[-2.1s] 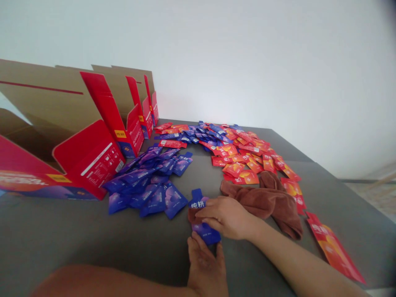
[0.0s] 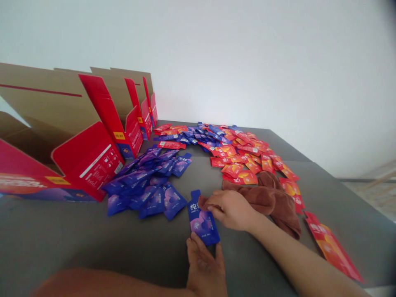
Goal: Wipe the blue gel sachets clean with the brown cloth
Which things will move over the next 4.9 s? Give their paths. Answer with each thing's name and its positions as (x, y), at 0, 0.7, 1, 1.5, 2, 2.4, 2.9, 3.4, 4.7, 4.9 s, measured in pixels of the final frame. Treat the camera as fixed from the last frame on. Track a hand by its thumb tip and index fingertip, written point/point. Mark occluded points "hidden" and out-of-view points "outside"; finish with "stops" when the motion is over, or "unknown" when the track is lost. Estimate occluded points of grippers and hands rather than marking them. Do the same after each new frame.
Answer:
left hand: (208, 261)/(217, 246) (212, 260)/(217, 246) (208, 261)/(218, 247) (210, 262)/(217, 246) (210, 261)/(218, 246) (210, 261)/(219, 246) (210, 260)/(218, 247) (214, 259)/(219, 246) (218, 263)/(219, 248) (216, 264)/(218, 247)
right hand: (210, 210)/(207, 212) (212, 213)/(208, 216) (203, 221)/(197, 222) (207, 225)/(202, 228) (212, 213)/(207, 216) (202, 218)/(197, 220) (204, 228)/(199, 230) (209, 221)/(205, 224) (207, 227)/(205, 231) (199, 216)/(198, 218)

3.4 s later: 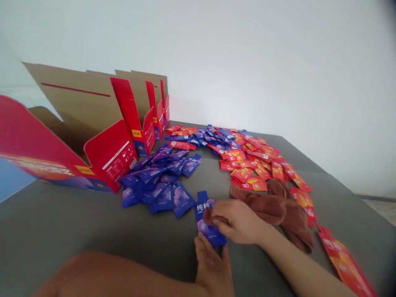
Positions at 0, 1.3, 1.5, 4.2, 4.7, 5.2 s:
brown cloth: (272, 210) (271, 212) (270, 212) (239, 180) (253, 185) (268, 191)
blue gel sachet: (209, 221) (211, 222) (210, 223) (189, 212) stops
left hand: (219, 261)/(224, 249) (222, 266)/(223, 251) (219, 266)/(222, 250) (198, 227)/(201, 218) (201, 228)/(202, 219) unknown
right hand: (216, 222)/(212, 225) (214, 228)/(212, 232) (207, 216)/(204, 218) (227, 145)/(232, 144) unknown

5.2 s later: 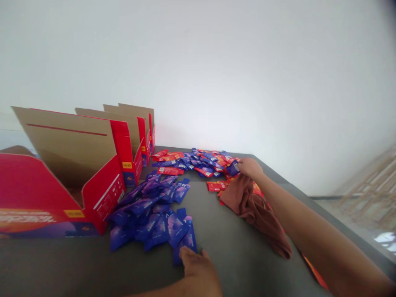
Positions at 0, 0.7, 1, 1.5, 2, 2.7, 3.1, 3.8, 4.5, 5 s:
brown cloth: (252, 206) (260, 224) (270, 218) (263, 219) (261, 218) (260, 212) (258, 216) stops
blue gel sachet: (233, 167) (217, 243) (226, 242) (226, 242) (226, 242) (218, 243) (218, 248) (217, 244) (216, 243) (217, 241)
right hand: (238, 166)/(239, 168) (226, 274)/(227, 263) (232, 221)/(226, 209) (220, 226)/(213, 221) (222, 227)/(219, 225) (216, 222)/(213, 221) (221, 237)/(219, 236) (228, 233)/(224, 230) (215, 236)/(210, 234) (214, 231)/(210, 231)

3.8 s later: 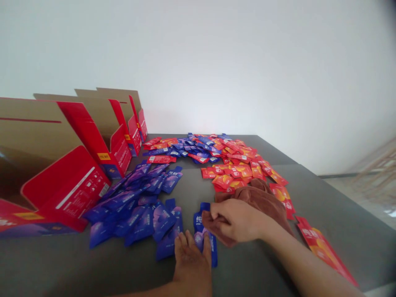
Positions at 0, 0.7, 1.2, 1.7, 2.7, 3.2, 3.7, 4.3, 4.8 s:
brown cloth: (257, 202) (256, 207) (255, 205) (257, 202) (253, 207) (253, 209) (255, 206) (254, 206) (256, 203)
left hand: (196, 255)/(204, 237) (197, 273)/(207, 249) (194, 269)/(206, 244) (195, 266)/(207, 242) (200, 267)/(205, 247) (202, 267)/(205, 249) (199, 267)/(205, 246) (200, 265)/(205, 245) (198, 266)/(206, 242)
right hand: (219, 224)/(216, 221) (205, 228)/(200, 225) (204, 222)/(201, 221) (207, 211)/(206, 211) (206, 231)/(201, 232) (204, 237)/(199, 237) (206, 226)/(203, 228) (206, 227)/(203, 229) (208, 217)/(206, 219)

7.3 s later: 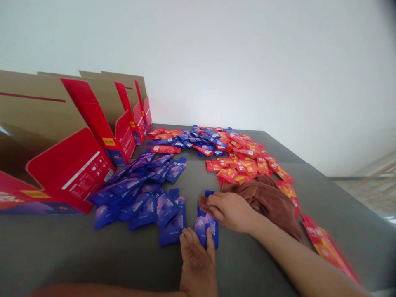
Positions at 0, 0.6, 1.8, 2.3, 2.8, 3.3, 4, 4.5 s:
right hand: (211, 209)/(211, 210) (213, 204)/(214, 206) (214, 203)/(215, 206) (209, 218)/(208, 220) (210, 216)/(210, 218) (216, 200)/(218, 204) (217, 199)/(217, 202) (210, 215)/(211, 217)

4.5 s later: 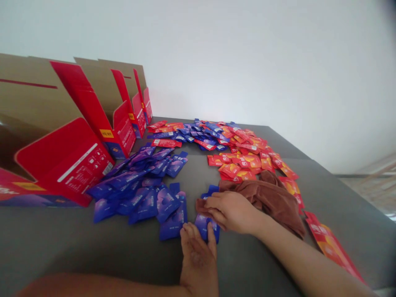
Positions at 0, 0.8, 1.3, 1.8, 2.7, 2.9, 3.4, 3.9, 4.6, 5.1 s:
right hand: (211, 210)/(211, 212) (214, 201)/(216, 203) (209, 215)/(209, 215) (213, 206)/(214, 207) (209, 216)/(209, 216) (216, 197)/(217, 199) (210, 212)/(211, 213) (213, 206)/(214, 208) (212, 209)/(213, 211) (218, 195)/(221, 198)

